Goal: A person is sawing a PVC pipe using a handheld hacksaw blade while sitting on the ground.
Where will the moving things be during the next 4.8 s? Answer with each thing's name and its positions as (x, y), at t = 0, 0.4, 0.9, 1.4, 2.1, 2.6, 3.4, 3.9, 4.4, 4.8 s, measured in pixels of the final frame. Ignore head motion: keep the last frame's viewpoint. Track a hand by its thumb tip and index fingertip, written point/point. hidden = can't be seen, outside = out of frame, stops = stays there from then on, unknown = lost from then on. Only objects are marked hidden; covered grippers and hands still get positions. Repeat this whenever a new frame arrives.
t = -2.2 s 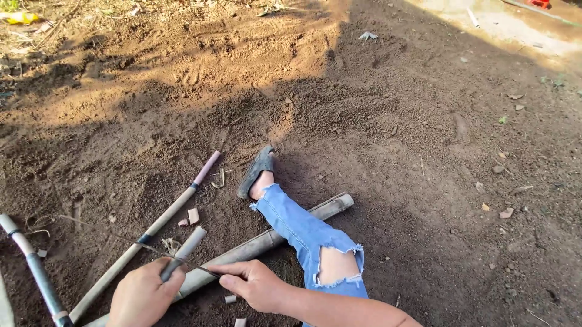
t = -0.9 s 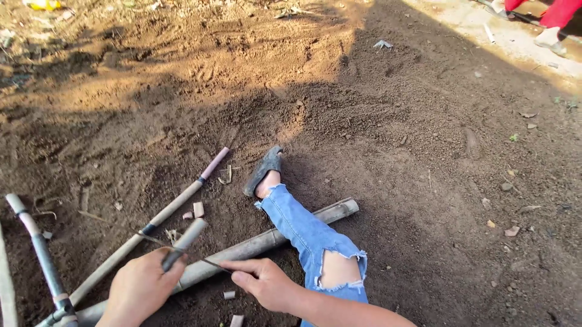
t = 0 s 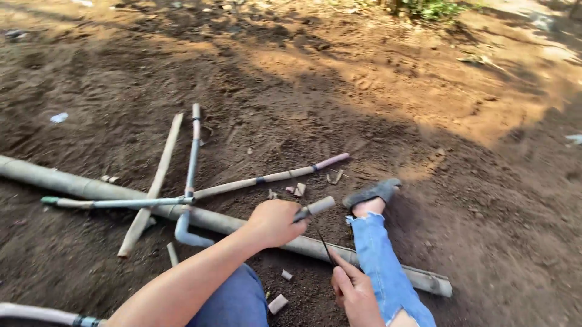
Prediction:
short gray PVC pipe: (308, 212) (309, 217) (297, 208) (301, 198) (290, 174) (292, 177) (294, 184) (294, 195) stops
hacksaw blade with black handle: (320, 236) (311, 215) (306, 233) (321, 222) (337, 211) (320, 218) (314, 220) (307, 217) (307, 215) (322, 211)
left hand: (303, 221)/(289, 224) (303, 225)/(291, 225) (295, 219)/(282, 219) (300, 208)/(290, 206) (286, 190)/(289, 178) (287, 189)/(292, 184) (287, 190)/(279, 202) (289, 204)/(274, 208) (291, 203)/(281, 203) (291, 202)/(282, 204)
right hand: (336, 270)/(330, 253) (336, 267)/(329, 250) (334, 283)/(326, 264) (341, 280)/(336, 258) (350, 289)/(345, 266) (344, 293)/(339, 267) (347, 295)/(342, 266) (344, 295)/(336, 263) (338, 294)/(334, 264) (338, 291)/(342, 258)

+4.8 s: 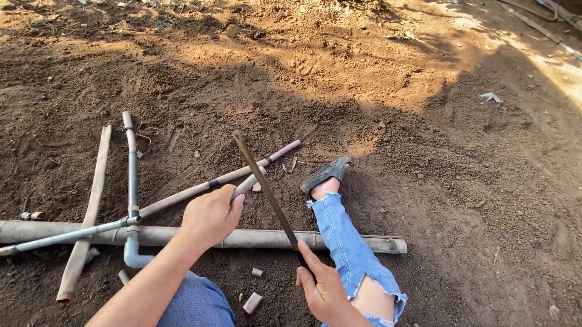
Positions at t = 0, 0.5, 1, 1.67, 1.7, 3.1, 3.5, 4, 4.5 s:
short gray PVC pipe: (244, 187) (248, 184) (251, 184) (247, 188) (247, 188) (246, 191) (246, 192) (255, 203) (250, 199)
hacksaw blade with black handle: (272, 200) (272, 209) (273, 209) (257, 200) (257, 198) (264, 209) (259, 207) (254, 196) (253, 200)
left hand: (239, 197)/(230, 201) (241, 196)/(231, 203) (243, 194)/(236, 197) (242, 197)/(231, 203) (241, 198)/(231, 203) (243, 197)/(233, 201) (243, 205)/(232, 210) (248, 211)/(236, 213) (244, 212)/(233, 213)
right hand: (300, 274)/(298, 242) (302, 278)/(300, 246) (304, 274)/(300, 245) (300, 270)/(291, 241) (300, 269)/(291, 240) (289, 252)/(280, 222) (286, 255)/(277, 224) stops

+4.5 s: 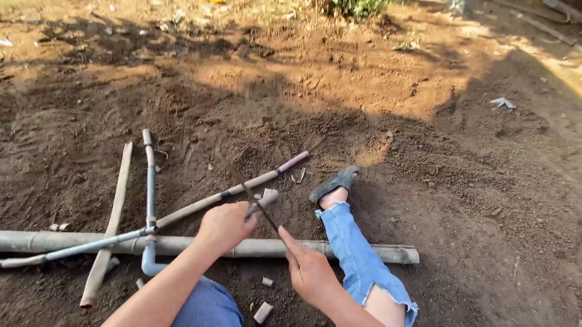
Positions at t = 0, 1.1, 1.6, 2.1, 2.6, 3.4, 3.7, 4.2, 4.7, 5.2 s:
short gray PVC pipe: (258, 205) (265, 207) (255, 205) (255, 204) (239, 186) (230, 172) (224, 170) (230, 171) stops
hacksaw blade with black handle: (261, 206) (256, 189) (258, 203) (256, 200) (316, 194) (299, 204) (289, 211) (275, 219) stops
left hand: (253, 218)/(242, 219) (260, 215)/(249, 216) (253, 217)/(240, 221) (248, 211)/(243, 220) (231, 194)/(240, 200) (232, 187)/(231, 172) (230, 188)/(225, 170) (227, 192)/(230, 180) (229, 194)/(233, 183) (231, 192)/(240, 188)
right hand: (291, 257)/(281, 227) (291, 249)/(282, 220) (297, 263)/(288, 233) (299, 268)/(291, 237) (312, 267)/(327, 231) (318, 277)/(307, 260) (313, 283)/(302, 263) (309, 285)/(296, 266) stops

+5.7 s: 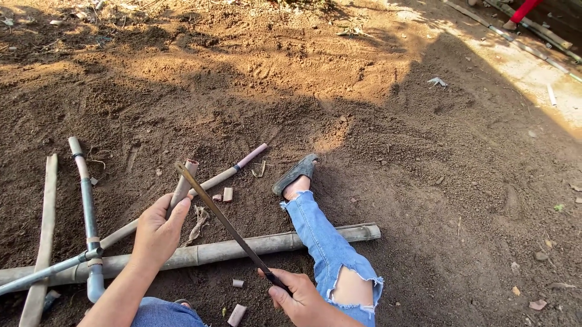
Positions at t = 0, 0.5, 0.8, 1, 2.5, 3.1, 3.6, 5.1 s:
short gray PVC pipe: (182, 189) (184, 189) (200, 183) (201, 190) (201, 185) (199, 187) (203, 183) (207, 186)
hacksaw blade with black handle: (230, 229) (237, 225) (258, 210) (252, 213) (229, 214) (244, 203) (242, 209) (243, 211)
left hand: (185, 203)/(191, 203) (183, 204)/(186, 196) (192, 196)/(190, 187) (195, 199)/(191, 190) (192, 195)/(187, 195) (198, 196)/(196, 181) (199, 194)/(196, 184) (203, 197)/(194, 187)
right hand: (272, 290)/(258, 274) (276, 286)/(263, 268) (293, 278)/(282, 256) (291, 277)/(282, 251) (277, 272)/(264, 243) (279, 274)/(276, 236) (276, 277)/(274, 239) (293, 268)/(281, 246)

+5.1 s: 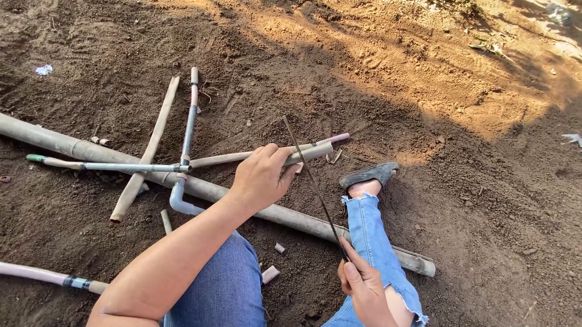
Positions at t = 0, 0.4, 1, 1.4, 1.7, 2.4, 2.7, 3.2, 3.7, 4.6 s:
short gray PVC pipe: (302, 156) (298, 152) (305, 169) (296, 161) (311, 176) (312, 176) (299, 158) (304, 168) (312, 187) (286, 144)
hacksaw blade with black handle: (317, 192) (316, 193) (314, 209) (304, 202) (313, 201) (311, 176) (306, 180) (301, 188) (312, 203) (326, 222)
left hand: (295, 165)/(291, 153) (289, 162)/(288, 153) (294, 176)/(287, 171) (291, 173)/(282, 170) (297, 182)/(294, 174) (301, 182)/(296, 177) (292, 173)/(291, 166) (292, 179)/(283, 177) (300, 194)/(293, 192) (281, 158)/(282, 164)
right hand: (346, 265)/(340, 240) (345, 267)/(339, 242) (334, 259)/(328, 235) (331, 259)/(323, 235) (330, 254)/(324, 231) (330, 244)/(324, 221) (335, 251)/(326, 232) (327, 262)/(319, 241) (331, 250)/(323, 232) (339, 265)/(327, 247)

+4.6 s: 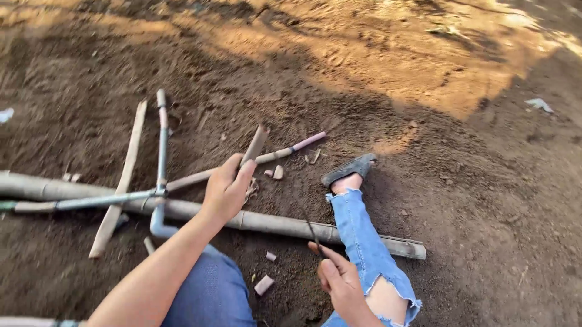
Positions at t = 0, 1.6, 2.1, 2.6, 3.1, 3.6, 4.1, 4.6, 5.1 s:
short gray PVC pipe: (252, 152) (260, 161) (303, 167) (280, 174) (265, 177) (264, 174) stops
hacksaw blade with black handle: (306, 221) (315, 232) (324, 209) (331, 193) (292, 203) (291, 207) (293, 214) (293, 216) (283, 207)
left hand: (248, 166)/(252, 172) (250, 174)/(260, 161) (265, 180)/(265, 171) (277, 186)/(269, 188) (258, 188)/(254, 183) (256, 179)/(248, 182) (255, 180)/(245, 189) stops
right hand: (324, 260)/(311, 245) (345, 274)/(339, 255) unknown

